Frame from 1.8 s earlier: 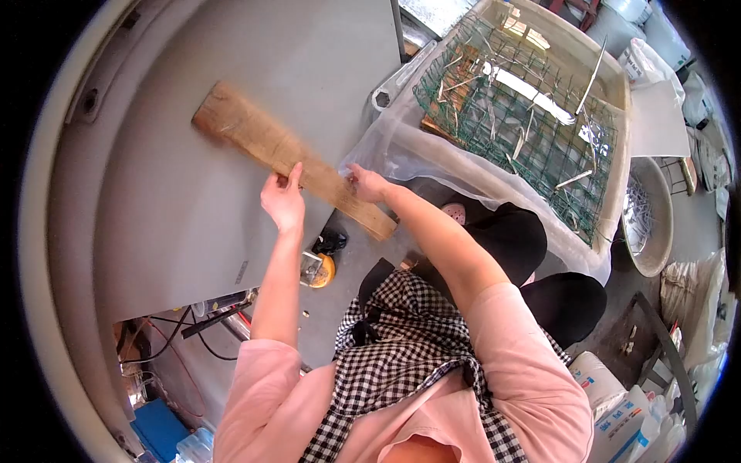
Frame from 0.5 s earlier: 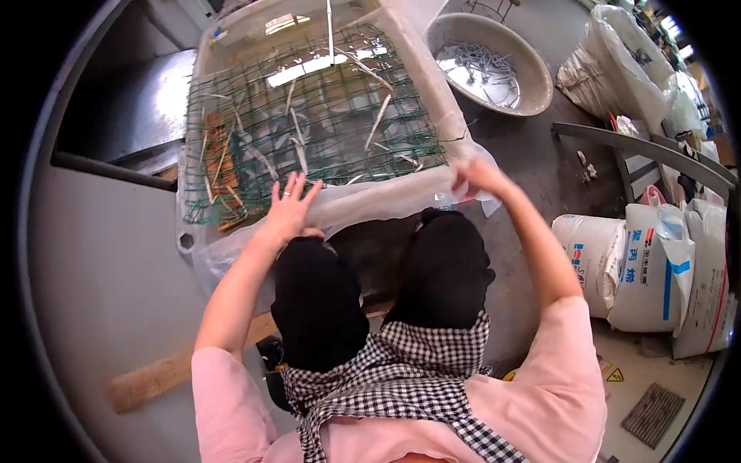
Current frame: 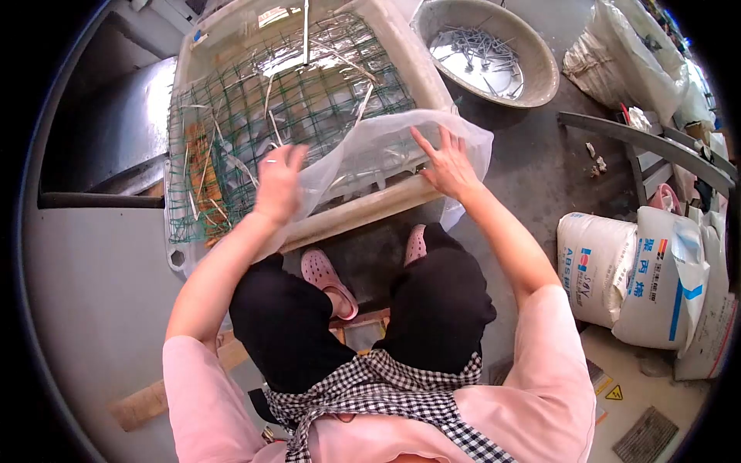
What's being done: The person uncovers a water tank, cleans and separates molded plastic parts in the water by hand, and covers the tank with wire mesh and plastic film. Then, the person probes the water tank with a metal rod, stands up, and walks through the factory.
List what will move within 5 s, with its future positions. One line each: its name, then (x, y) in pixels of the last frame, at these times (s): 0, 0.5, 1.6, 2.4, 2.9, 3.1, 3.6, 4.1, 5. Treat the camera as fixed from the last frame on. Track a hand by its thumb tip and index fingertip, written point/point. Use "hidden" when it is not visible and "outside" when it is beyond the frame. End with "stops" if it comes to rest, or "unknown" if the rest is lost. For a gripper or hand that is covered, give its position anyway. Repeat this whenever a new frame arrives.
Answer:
translucent white plastic film: (370, 150) (364, 111) (352, 112) (348, 106) (370, 112) (363, 111) (355, 102) (349, 101) (330, 111)
green wire mesh: (284, 122) (266, 111) (250, 114) (260, 93) stops
gray molded plastic part: hidden (391, 159) (357, 178) (382, 115) (468, 18) (459, 38) (488, 61) stops
gray molded plastic part: hidden hidden hidden hidden hidden (349, 153) (349, 153) (347, 156) (370, 125)
left hand: (296, 175)/(304, 152) (326, 151)/(324, 134) (326, 148)/(320, 135) (324, 142)/(316, 133) (322, 144)/(314, 138) (323, 137)/(313, 134) (320, 130)/(310, 129) (314, 128)/(307, 127) (308, 128)/(305, 132)
right hand: (426, 167)/(415, 127) (403, 114)/(400, 84) (364, 182)/(355, 181) (409, 111)/(408, 107) (489, 37)/(485, 34) (490, 30)/(493, 36) (368, 150)/(338, 153) (371, 149)/(341, 142) (408, 125)/(386, 102)

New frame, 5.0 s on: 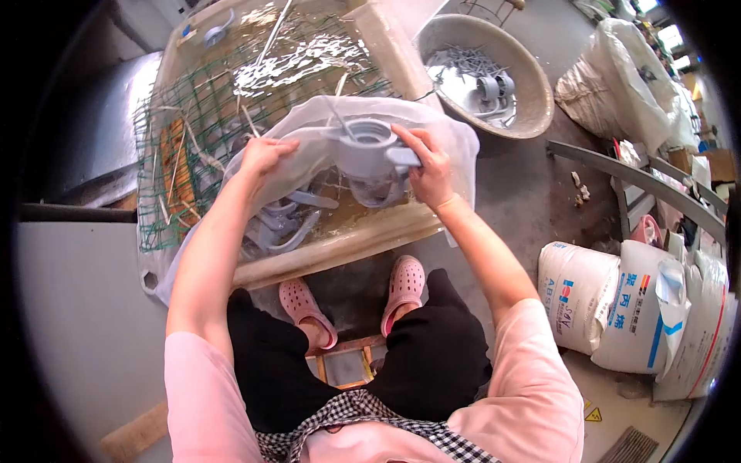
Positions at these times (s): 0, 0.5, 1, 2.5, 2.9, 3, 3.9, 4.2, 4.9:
translucent white plastic film: (318, 125) (350, 130) (352, 114) (329, 124) (320, 115) (332, 121) (300, 135) (300, 142) (364, 147)
gray molded plastic part: (370, 153) (382, 81) (453, 76) (453, 76) (453, 76) hidden hidden hidden hidden
gray molded plastic part: hidden hidden (391, 156) (352, 194) (359, 144) (412, 82) (463, 78) stops
gray molded plastic part: hidden hidden (313, 198) (313, 198) (313, 198) (313, 198) (313, 198) (320, 202) (378, 173)
left hand: (296, 145)/(292, 149) (297, 147)/(294, 150) (299, 135)/(292, 147) (300, 141)/(292, 148) (300, 142)/(294, 149) (298, 142)/(292, 150) (300, 140)/(289, 150) (299, 156)/(285, 154) (302, 228)/(300, 224)
right hand: (411, 156)/(392, 129) (406, 108)/(405, 104) (407, 118)/(403, 117) (379, 183)/(389, 179) (412, 140)/(410, 148) (447, 107)/(440, 122) (332, 212)/(315, 194) (351, 208)/(331, 187) (396, 170)/(372, 143)

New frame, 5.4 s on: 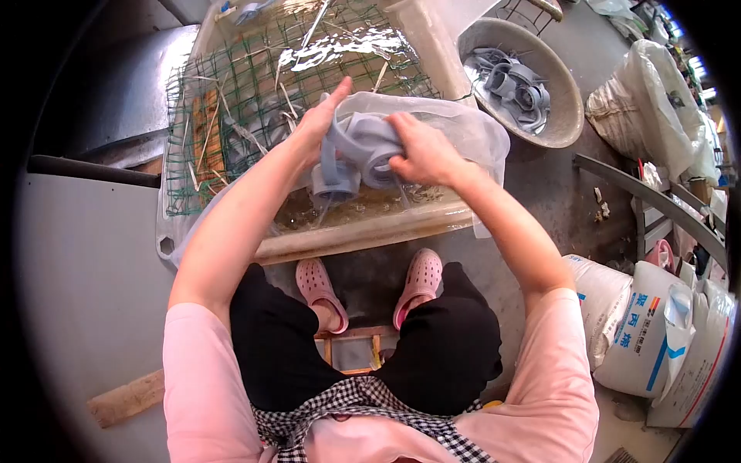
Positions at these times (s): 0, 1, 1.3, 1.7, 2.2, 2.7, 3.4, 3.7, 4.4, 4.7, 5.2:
gray molded plastic part: (361, 150) (371, 155) (447, 73) (534, 70) (489, 54) stops
gray molded plastic part: hidden (338, 202) (338, 202) (337, 200) (331, 202) (323, 202) (310, 209) (323, 197) (345, 182) (353, 167) (375, 179)
left hand: (353, 87)/(353, 119) (401, 116)/(384, 82) (354, 138)/(341, 148) (349, 186)/(323, 190) (330, 177)/(326, 183) (322, 176)/(326, 183) (340, 186)/(342, 189) (348, 171)/(355, 175) (357, 100)/(366, 131) (362, 104)/(362, 103) (389, 132)/(362, 137)
right hand: (397, 155)/(390, 121) (399, 98)/(400, 84) (495, 89)/(509, 89) (553, 71)/(548, 75) (391, 171)/(389, 152) (394, 172)/(389, 154) (377, 185)/(370, 153) (386, 187)/(377, 155) (392, 143)/(399, 134) (409, 134)/(417, 124) (404, 137)/(403, 129)

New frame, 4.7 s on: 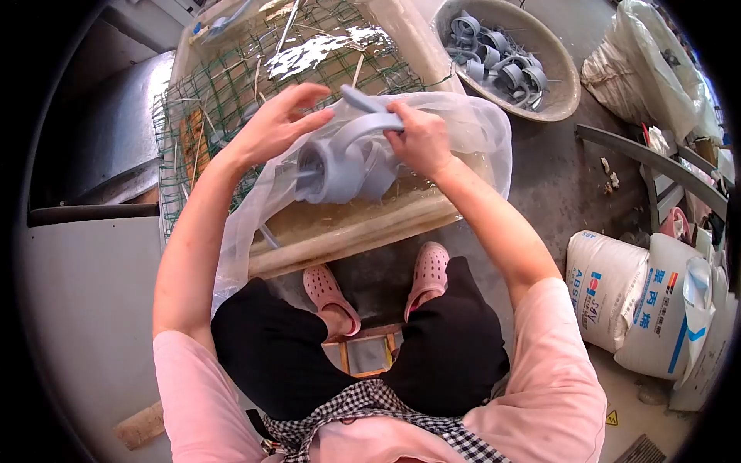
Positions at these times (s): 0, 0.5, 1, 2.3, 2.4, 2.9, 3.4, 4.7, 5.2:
translucent white plastic film: (446, 113) (446, 113) (446, 113) (446, 113) (446, 113) (446, 113) (364, 119) (364, 113) (362, 110)
gray molded plastic part: (332, 171) (354, 181) (346, 180) (353, 155) (359, 141) (451, 50) (480, 68) hidden hidden
gray molded plastic part: hidden hidden hidden hidden hidden hidden (398, 157) (370, 170) (337, 203)
left hand: (325, 106)/(329, 104) (362, 130)/(336, 138) (368, 126)/(332, 132) (323, 113)/(307, 131) (329, 107)/(311, 125) (370, 10)/outside (335, 149)/(333, 146) (333, 136)/(323, 133) (332, 134)/(322, 133)
right hand: (387, 127)/(393, 116) (380, 132)/(377, 123) (377, 130)/(378, 125) (359, 200)/(348, 185) (360, 184)/(352, 163) (510, 45)/(517, 35) (415, 187)/(396, 181) (409, 173)/(411, 156) (368, 206)/(364, 182)

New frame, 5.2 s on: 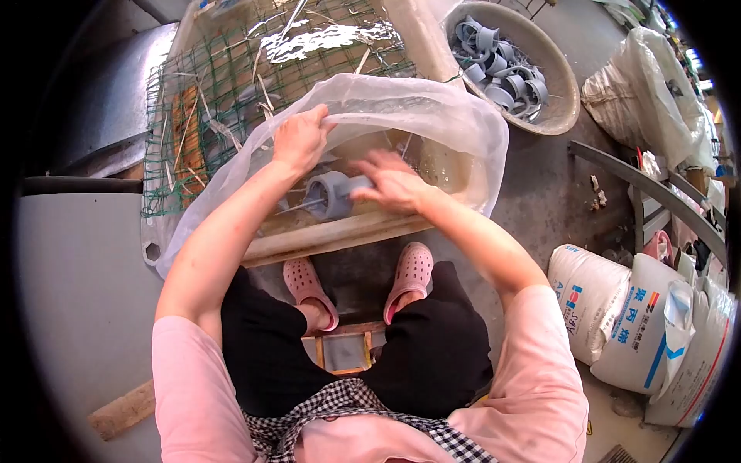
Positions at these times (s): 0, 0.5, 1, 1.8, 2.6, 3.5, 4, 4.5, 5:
translucent white plastic film: (365, 102) (358, 100) (361, 101) (354, 98) (365, 97) (350, 94) (362, 89) (355, 111) (355, 111)
gray molded plastic part: (330, 194) (299, 204) stops
gray molded plastic part: hidden hidden (393, 160) (390, 172) (374, 165) (372, 184) stops
left hand: (332, 123)/(321, 121) (333, 121)/(323, 121) (333, 121)/(325, 119) (333, 119)/(323, 117) (332, 116)/(321, 115) (333, 117)/(323, 118) (331, 107)/(323, 104) (347, 188)/(350, 154) (347, 146)/(348, 138)
right hand: (359, 201)/(358, 176) (393, 125)/(398, 110) (401, 136)/(398, 112) (410, 167)/(410, 160) (430, 161)/(427, 152) (355, 128)/(360, 116) (372, 140)/(377, 133) (356, 147)/(354, 135) (355, 161)/(346, 140)

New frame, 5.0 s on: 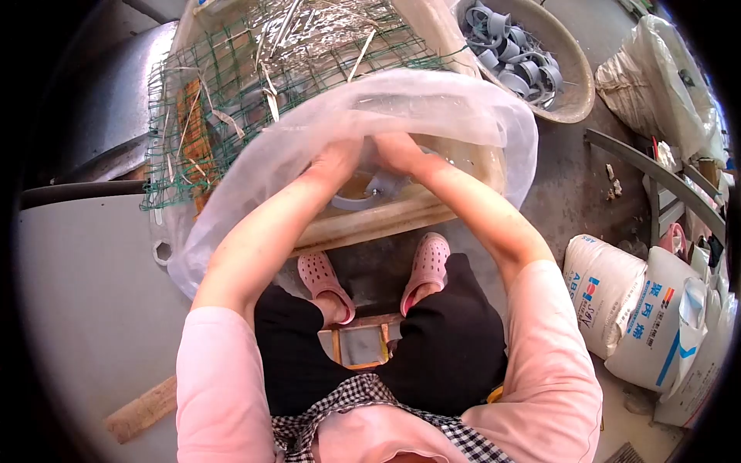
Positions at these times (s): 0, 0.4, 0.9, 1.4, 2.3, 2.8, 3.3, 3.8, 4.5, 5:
translucent white plastic film: (370, 104) (370, 104) (370, 104) (370, 104) (370, 104) (232, 174) (192, 189) (165, 205) (171, 206) (180, 199)
gray molded plastic part: (390, 183) (390, 183) (404, 177) (406, 170) (476, 100) (430, 19) hidden hidden hidden hidden
gray molded plastic part: (371, 149) (368, 150) (364, 148) (366, 147) (387, 152) (387, 152) (387, 152) (387, 152) (387, 152) hidden
gray molded plastic part: hidden hidden hidden hidden hidden (268, 194) (255, 202) (245, 208) (241, 210) (268, 178)
left hand: (360, 133)/(362, 125) (355, 149)/(352, 140) (327, 139)/(324, 137) (331, 148)/(321, 138) (279, 212)/(272, 184) (211, 221)/(197, 195) (201, 209)/(191, 193) (176, 211)/(177, 206) (173, 209)/(177, 200) (180, 206)/(185, 204)
right hand: (369, 149)/(359, 127) (393, 155)/(392, 140) (411, 171)/(414, 143) (425, 158)/(437, 141) (529, 115)/(523, 129) (361, 88)/(357, 67) (262, 214)/(247, 183) (258, 203)/(246, 181) (250, 218)/(245, 194) (275, 191)/(278, 178)

